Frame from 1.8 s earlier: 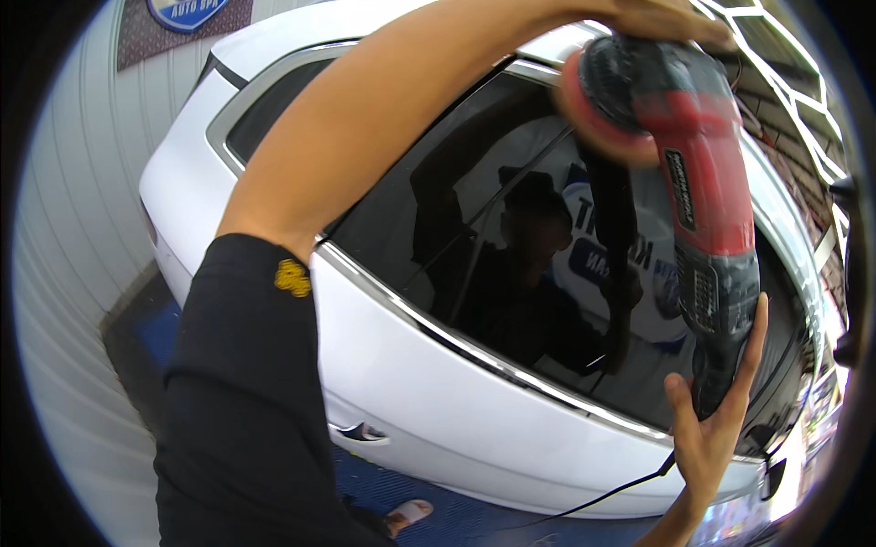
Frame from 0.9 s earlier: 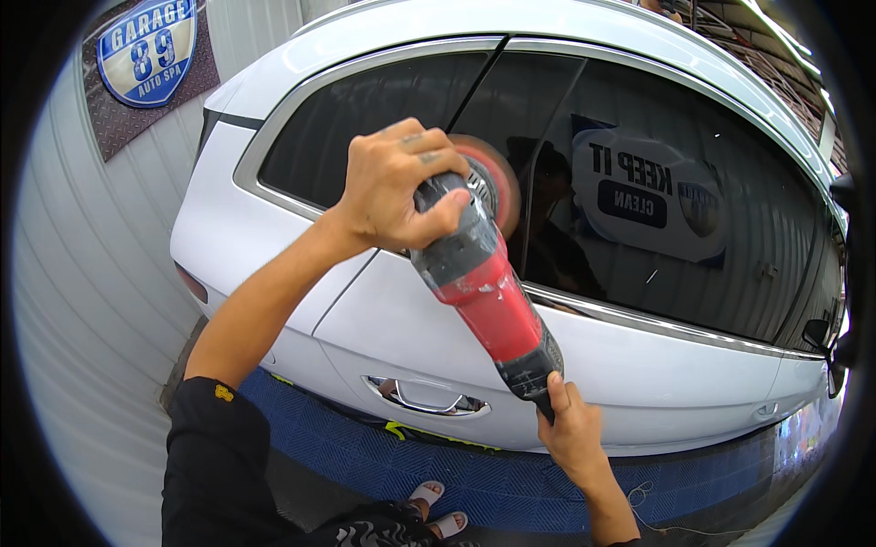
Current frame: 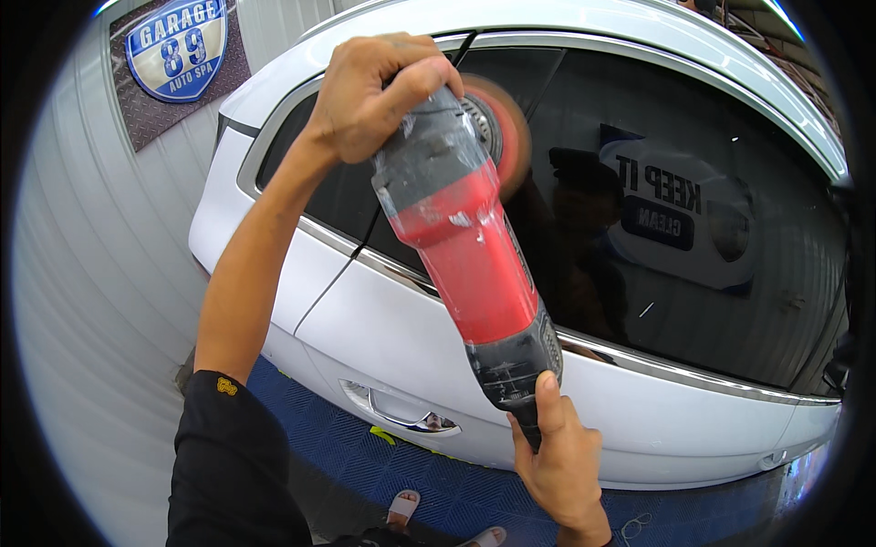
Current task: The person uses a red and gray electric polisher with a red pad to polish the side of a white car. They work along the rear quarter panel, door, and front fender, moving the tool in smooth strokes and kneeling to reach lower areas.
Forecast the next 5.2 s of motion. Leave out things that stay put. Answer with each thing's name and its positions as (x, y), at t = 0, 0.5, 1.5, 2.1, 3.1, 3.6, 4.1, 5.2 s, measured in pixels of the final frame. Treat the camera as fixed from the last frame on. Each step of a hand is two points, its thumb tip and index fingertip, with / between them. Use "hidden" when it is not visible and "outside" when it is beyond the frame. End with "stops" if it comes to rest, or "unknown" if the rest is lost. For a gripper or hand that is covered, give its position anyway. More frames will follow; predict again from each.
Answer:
red and gray electric polisher: (465, 249) (488, 206) (502, 179) (463, 231) (532, 178) (526, 176) (505, 199) (531, 184)
left hand: (440, 78)/(442, 91) (465, 16)/(473, 53) outside/(494, 24) (436, 34)/(446, 72) outside/(489, 25) outside/(489, 25) outside/(478, 41) outside/(499, 29)
right hand: (518, 427)/(543, 366) (521, 410)/(577, 337) (525, 418)/(586, 325) (494, 440)/(533, 363) (558, 425)/(629, 324) (548, 420)/(618, 318) (538, 426)/(599, 332) (559, 427)/(627, 321)

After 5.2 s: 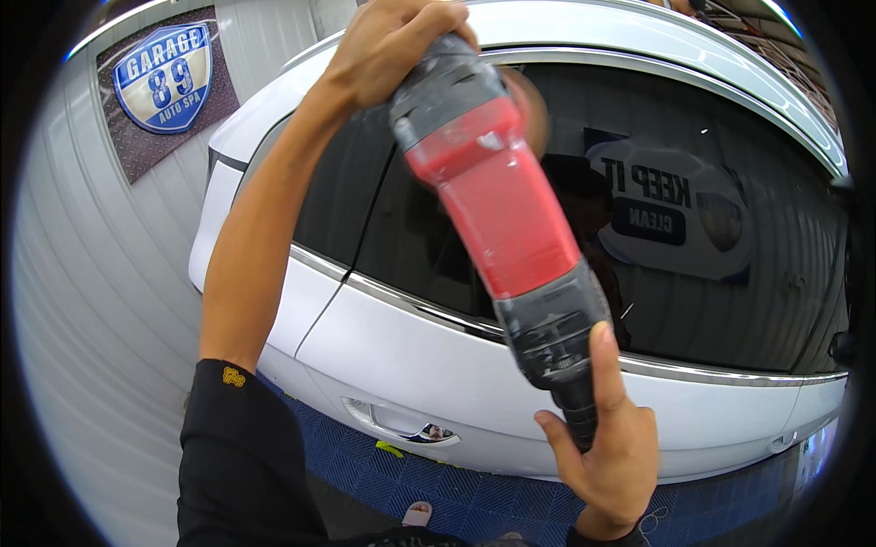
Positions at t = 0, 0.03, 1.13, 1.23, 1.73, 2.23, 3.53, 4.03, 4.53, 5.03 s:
red and gray electric polisher: (493, 202) (487, 208) (448, 241) (466, 215) (457, 229) (461, 226) (470, 209) (480, 195) (488, 189) (486, 207)
left hand: (452, 13)/(459, 52) (444, 18)/(453, 58) (399, 67)/(413, 95) (415, 36)/(427, 71) (394, 36)/(419, 75) (385, 29)/(415, 69) (392, 13)/(422, 55) (406, 4)/(427, 44) outside/(443, 38) (411, 15)/(438, 53)
right hand: (546, 426)/(597, 322) (544, 430)/(591, 327) (523, 433)/(553, 346) (533, 426)/(573, 330) (529, 447)/(562, 342) (538, 451)/(561, 342) (536, 442)/(571, 328) (543, 432)/(583, 313) (551, 426)/(601, 307) (550, 441)/(591, 331)

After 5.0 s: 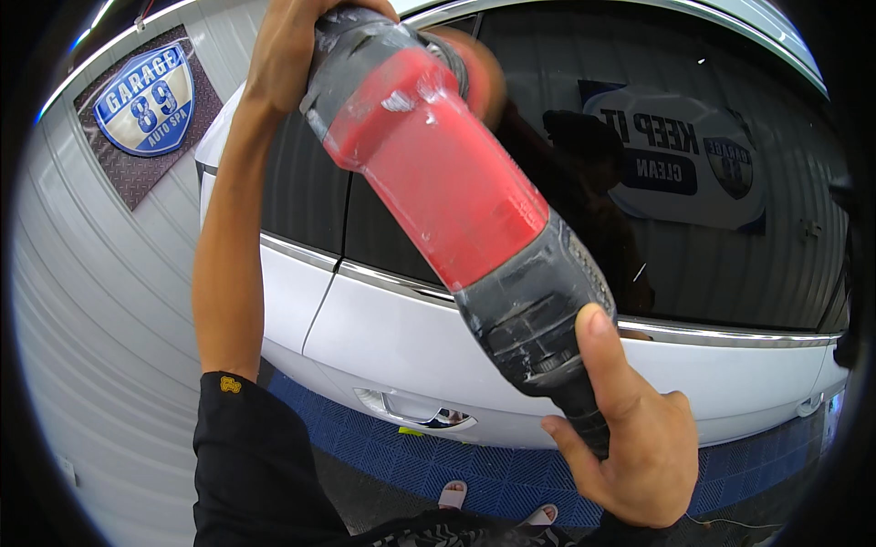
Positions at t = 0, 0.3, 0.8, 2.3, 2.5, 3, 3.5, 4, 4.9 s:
red and gray electric polisher: (441, 175) (426, 220) (426, 229) (452, 188) (439, 186) (400, 293) (419, 329) (409, 335) (430, 349)
left hand: outside/(380, 24) (314, 28)/(367, 58) (318, 37)/(370, 62) outside/(387, 29) outside/(384, 25) (307, 197)/(333, 170) (344, 263)/(359, 218) (338, 267)/(353, 222) (363, 272)/(375, 236)
right hand: (558, 431)/(587, 308) (550, 447)/(564, 344) (549, 446)/(539, 365) (558, 438)/(591, 325) (565, 433)/(588, 317) (529, 426)/(498, 391) (507, 438)/(483, 427) (506, 434)/(476, 417) (498, 435)/(480, 425)

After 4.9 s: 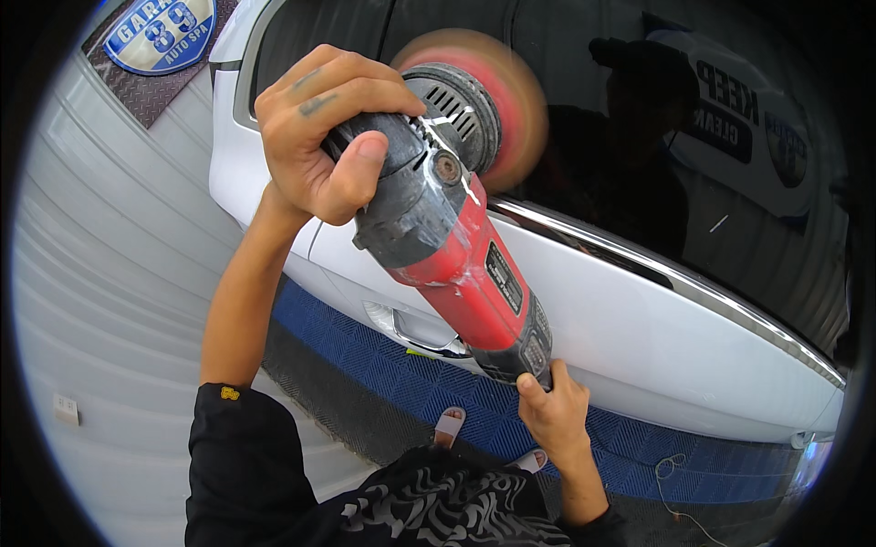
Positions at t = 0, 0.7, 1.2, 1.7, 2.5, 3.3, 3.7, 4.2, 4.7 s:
red and gray electric polisher: (458, 263) (466, 271) (417, 236) (437, 154) (457, 214) (443, 194) (455, 162) (451, 183) (586, 9)
left hand: (380, 145)/(403, 101) (406, 157)/(423, 117) (332, 125)/(354, 95) outside (390, 12)/(423, 9) outside outside outside unknown
right hand: (517, 377)/(502, 365) (520, 377)/(507, 368) (508, 367)/(473, 347) (527, 367)/(534, 317) (521, 419)/(546, 379) (514, 402)/(546, 366) (523, 390)/(557, 339) (518, 398)/(542, 351) (616, 322)/(726, 233)

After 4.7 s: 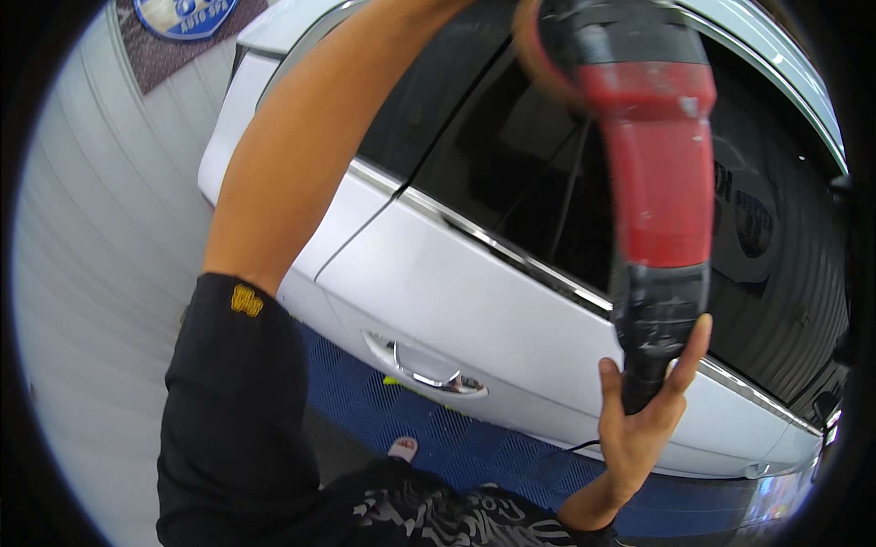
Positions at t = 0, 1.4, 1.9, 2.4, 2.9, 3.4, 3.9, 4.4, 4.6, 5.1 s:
red and gray electric polisher: (654, 157) (639, 481) (617, 481) (387, 370) (429, 352) (483, 380) (403, 330) (560, 414) (538, 415) (349, 325)
left hand: outside (719, 450)/(712, 440) (695, 462)/(696, 435) (376, 273)/(373, 253) (446, 242)/(441, 223) (516, 297)/(513, 252) (397, 212)/(399, 193) (628, 354)/(627, 329) (599, 339)/(601, 312) (298, 198)/(312, 188)
right hand: (606, 367)/(696, 311) (559, 503)/(562, 506) (535, 492)/(543, 493) (393, 465)/(430, 446) (414, 461)/(456, 442) (447, 477)/(463, 462) (389, 454)/(444, 439) (477, 477)/(487, 479) (464, 475)/(476, 475) (377, 450)/(417, 419)

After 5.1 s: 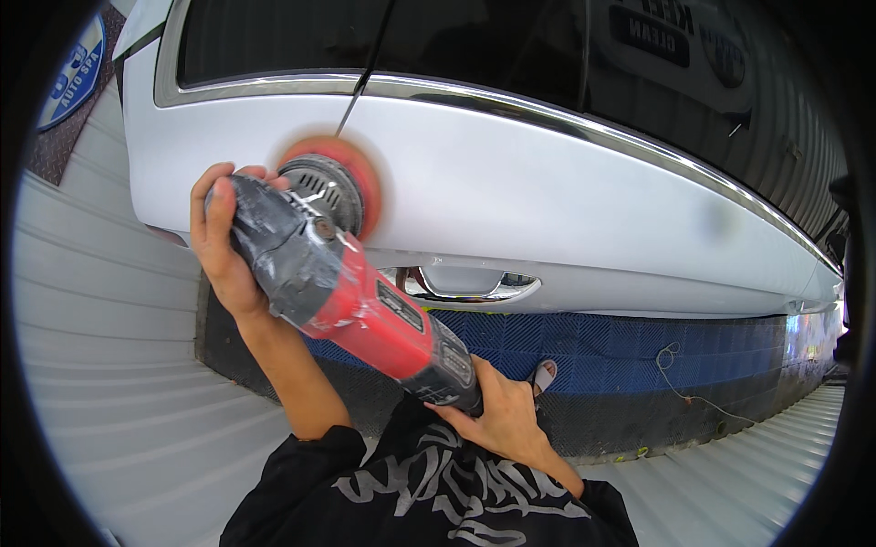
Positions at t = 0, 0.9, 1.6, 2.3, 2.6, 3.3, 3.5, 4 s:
red and gray electric polisher: (349, 294) (499, 334) (387, 322) (637, 341) (680, 331) (457, 293) (511, 310) (692, 315)
left hand: (218, 182)/(231, 161) (489, 203)/(473, 183) (257, 203)/(279, 177) (708, 267)/(696, 234) (753, 268)/(749, 211) (324, 152)/(313, 119) (440, 182)/(404, 138) (758, 252)/(738, 218)
right hand: (442, 409)/(469, 357) (532, 436)/(544, 405) (471, 423)/(485, 392) (580, 402)/(592, 387) (602, 389)/(614, 383) (521, 402)/(547, 351) (552, 403)/(569, 366) (663, 392)/(673, 366)

